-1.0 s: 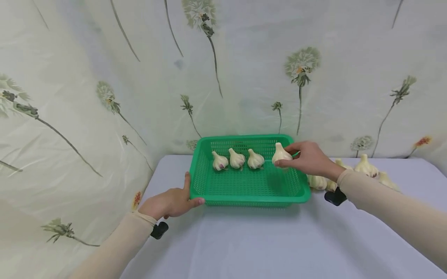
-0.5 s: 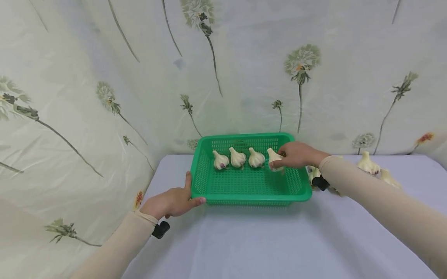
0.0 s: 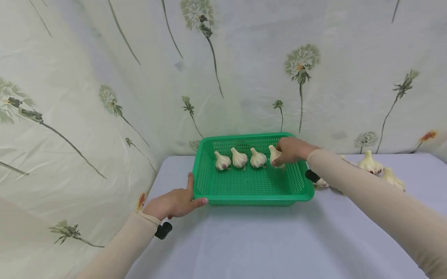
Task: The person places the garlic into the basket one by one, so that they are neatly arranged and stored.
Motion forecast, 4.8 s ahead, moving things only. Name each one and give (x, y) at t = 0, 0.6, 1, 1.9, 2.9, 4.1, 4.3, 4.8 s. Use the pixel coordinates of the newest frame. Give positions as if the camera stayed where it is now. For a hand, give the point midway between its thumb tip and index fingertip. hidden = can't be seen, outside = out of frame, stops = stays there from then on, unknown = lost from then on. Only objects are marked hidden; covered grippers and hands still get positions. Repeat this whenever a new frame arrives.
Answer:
right hand: (283, 162) (282, 160) (281, 160) (279, 159) (299, 139) (346, 174) (338, 177) (327, 184)

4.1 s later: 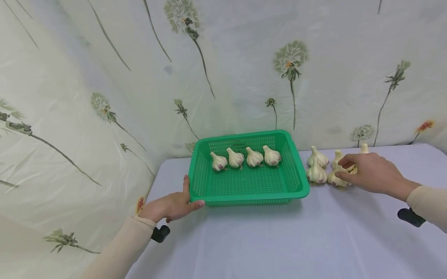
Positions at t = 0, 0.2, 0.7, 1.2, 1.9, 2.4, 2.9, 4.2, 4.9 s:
white garlic bulb: (316, 174) (316, 174) (314, 174) (309, 174) (309, 176) (311, 173) (324, 161) (263, 146) (231, 156)
right hand: (341, 170) (334, 173) (323, 180) (317, 176) (315, 173) (316, 171) (330, 160) (274, 145) (240, 153)

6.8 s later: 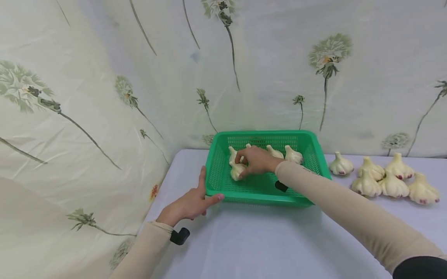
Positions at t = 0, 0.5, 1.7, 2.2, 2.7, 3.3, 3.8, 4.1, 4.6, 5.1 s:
white garlic bulb: (366, 185) (366, 185) (366, 185) (366, 185) (366, 185) (365, 188) (363, 187) (363, 179) (354, 162) (312, 149)
right hand: (246, 170) (245, 169) (306, 155) (365, 173) (368, 182) (365, 186) (361, 183) (363, 175) (356, 157) (315, 150)

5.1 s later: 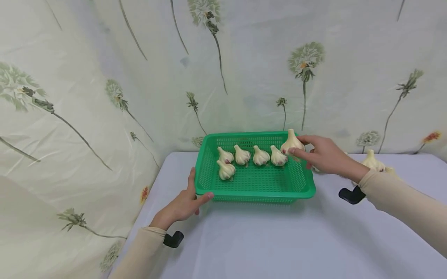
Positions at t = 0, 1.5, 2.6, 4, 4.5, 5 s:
white garlic bulb: (293, 145) (242, 166) (241, 170) stops
right hand: (296, 147) (249, 164) (248, 169) (332, 159) (370, 171) (367, 177)

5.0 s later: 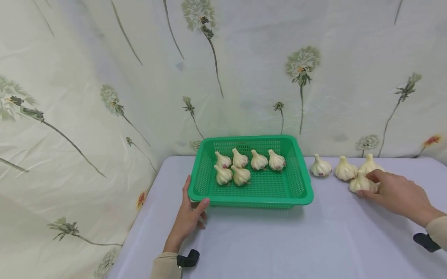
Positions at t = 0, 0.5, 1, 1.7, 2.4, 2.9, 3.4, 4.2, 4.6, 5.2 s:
white garlic bulb: (362, 184) (362, 184) (362, 182) (345, 173) (321, 167) (294, 156) (266, 157) (259, 177) stops
right hand: (367, 183) (364, 183) (366, 181) (350, 174) (325, 166) (299, 157) (271, 156) (265, 175) (265, 176) (267, 173)

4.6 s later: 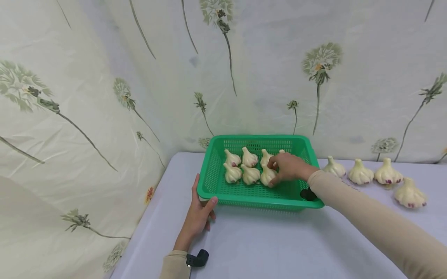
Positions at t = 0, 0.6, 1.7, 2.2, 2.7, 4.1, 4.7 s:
white garlic bulb: (410, 195) (410, 195) (410, 195) (410, 195) (412, 195) (393, 196) (368, 188)
right hand: (275, 176) (278, 173) (382, 168) unknown

